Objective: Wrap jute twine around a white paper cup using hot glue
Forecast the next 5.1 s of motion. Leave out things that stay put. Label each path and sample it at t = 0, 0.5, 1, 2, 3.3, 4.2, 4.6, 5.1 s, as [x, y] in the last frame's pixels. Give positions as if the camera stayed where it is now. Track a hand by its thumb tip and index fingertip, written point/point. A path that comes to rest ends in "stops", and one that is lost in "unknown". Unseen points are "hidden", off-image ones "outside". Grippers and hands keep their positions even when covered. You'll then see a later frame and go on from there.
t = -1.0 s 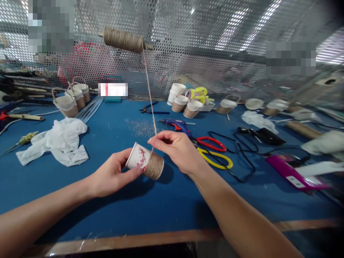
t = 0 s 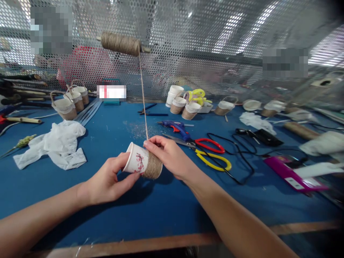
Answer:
white paper cup partly wrapped in twine: [144, 162] [142, 159] [137, 159] [137, 164] [136, 163] [139, 166] [135, 159] [134, 158]
blue hot glue gun: [179, 129] [179, 129] [179, 129] [179, 129] [179, 129] [177, 128] [177, 117] [179, 144]
strand of jute twine: [144, 104] [143, 103] [139, 104] [140, 104] [112, 107] [121, 113] stops
left hand: [137, 174]/[139, 171] [136, 174]/[141, 172] [140, 160]/[139, 156] [140, 169]/[142, 160] [139, 168]/[140, 159] [143, 174]/[142, 169] [138, 167]/[138, 162] [137, 164]/[138, 160]
right hand: [143, 143]/[146, 149] [142, 141]/[143, 152] [137, 149]/[139, 149] [134, 67]/[136, 74] [143, 144]/[137, 141] [177, 120]/[179, 120] [174, 129]/[175, 127] [169, 155]/[178, 162]

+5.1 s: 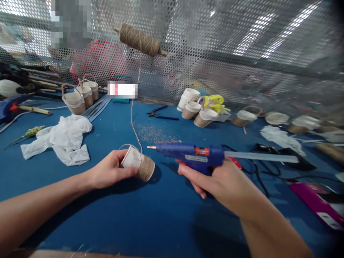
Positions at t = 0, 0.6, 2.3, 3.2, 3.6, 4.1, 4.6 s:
blue hot glue gun: [192, 156] [187, 173] [191, 171] [190, 167] stops
left hand: [141, 172]/[143, 166] [141, 170]/[147, 163] [139, 174]/[143, 171] [140, 174]/[145, 169] [139, 175]/[139, 174] [139, 174]/[140, 173] [140, 173]/[146, 167]
right hand: [179, 167]/[188, 177] [183, 180]/[177, 187] [200, 181]/[180, 184] unknown

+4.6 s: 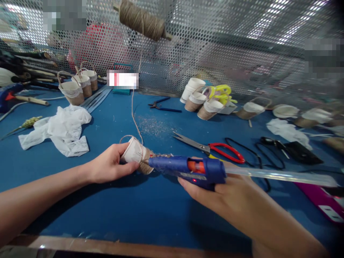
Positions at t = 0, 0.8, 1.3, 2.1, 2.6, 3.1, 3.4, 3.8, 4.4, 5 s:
white paper cup partly wrapped in twine: [138, 155] [140, 158] [141, 158] [141, 158] [141, 158] [137, 151] [139, 152] [142, 160] [144, 165] [144, 167]
blue hot glue gun: [195, 159] [194, 155] [195, 154] [194, 153] [196, 158] [194, 121] [183, 121] [186, 128] stops
strand of jute twine: [133, 105] [133, 104] [133, 104] [133, 105] [132, 105] [130, 102] [129, 100] [128, 101] [131, 118] [135, 120]
left hand: [141, 164]/[146, 158] [138, 169]/[142, 166] [138, 169]/[142, 167] [137, 171]/[141, 168] [138, 169]/[143, 165] [137, 162]/[139, 158] [138, 162]/[139, 159] [138, 173]/[143, 174] [144, 176]/[146, 167] [145, 179]/[147, 168]

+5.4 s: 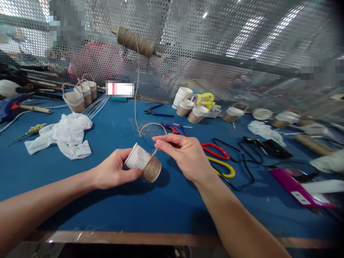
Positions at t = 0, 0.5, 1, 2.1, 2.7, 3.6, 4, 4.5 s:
white paper cup partly wrapped in twine: [144, 163] [144, 164] [144, 163] [138, 148] [137, 149] [141, 160] [142, 171] [139, 165]
strand of jute twine: [138, 125] [136, 123] [136, 119] [132, 108] stops
left hand: [144, 173]/[145, 167] [145, 174]/[146, 169] [144, 173]/[146, 168] [140, 154]/[140, 148] [139, 154]/[138, 149] [143, 166]/[143, 164] [145, 164]/[135, 174] [141, 155]/[137, 166]
right hand: [155, 143]/[152, 140] [151, 145]/[148, 143] [147, 148]/[144, 148] [145, 151]/[145, 144] [143, 154]/[145, 143] [152, 143]/[146, 148] [148, 149]/[136, 152] [172, 123]/[172, 123]

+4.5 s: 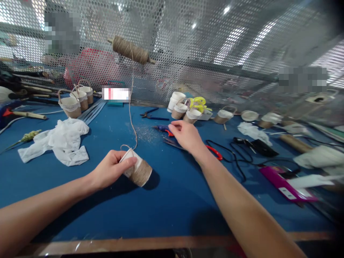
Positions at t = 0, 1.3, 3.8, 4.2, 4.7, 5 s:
white paper cup partly wrapped in twine: [137, 168] [132, 159] [137, 160] stops
blue hot glue gun: [166, 130] [176, 163] hidden [186, 158] [189, 162] [188, 162]
left hand: [139, 159]/[135, 169] [135, 149]/[135, 160] [135, 157]/[135, 168] [135, 159]/[132, 170] stops
right hand: [167, 126]/[167, 127] [167, 173]/[171, 180] unknown

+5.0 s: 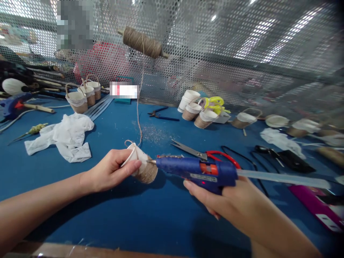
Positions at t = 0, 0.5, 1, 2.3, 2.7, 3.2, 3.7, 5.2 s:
white paper cup partly wrapped in twine: [141, 164] [138, 163] [140, 163] [138, 163] [139, 162] [141, 165] [141, 167] [147, 179]
blue hot glue gun: [201, 172] [194, 179] [201, 173] hidden [196, 170] [191, 143] [181, 132] [184, 140]
strand of jute twine: [138, 112] [137, 113] [137, 112] [137, 112] [137, 112] [138, 110] [136, 109] [138, 130]
left hand: [139, 161]/[135, 173] [139, 156]/[144, 164] [139, 159]/[137, 171] [138, 155]/[140, 166] [138, 157]/[134, 171] [138, 162]/[131, 174] [140, 163]/[136, 175] [148, 170]/[148, 179]
right hand: [187, 183]/[196, 200] [187, 182]/[181, 193] [188, 185]/[186, 190] unknown

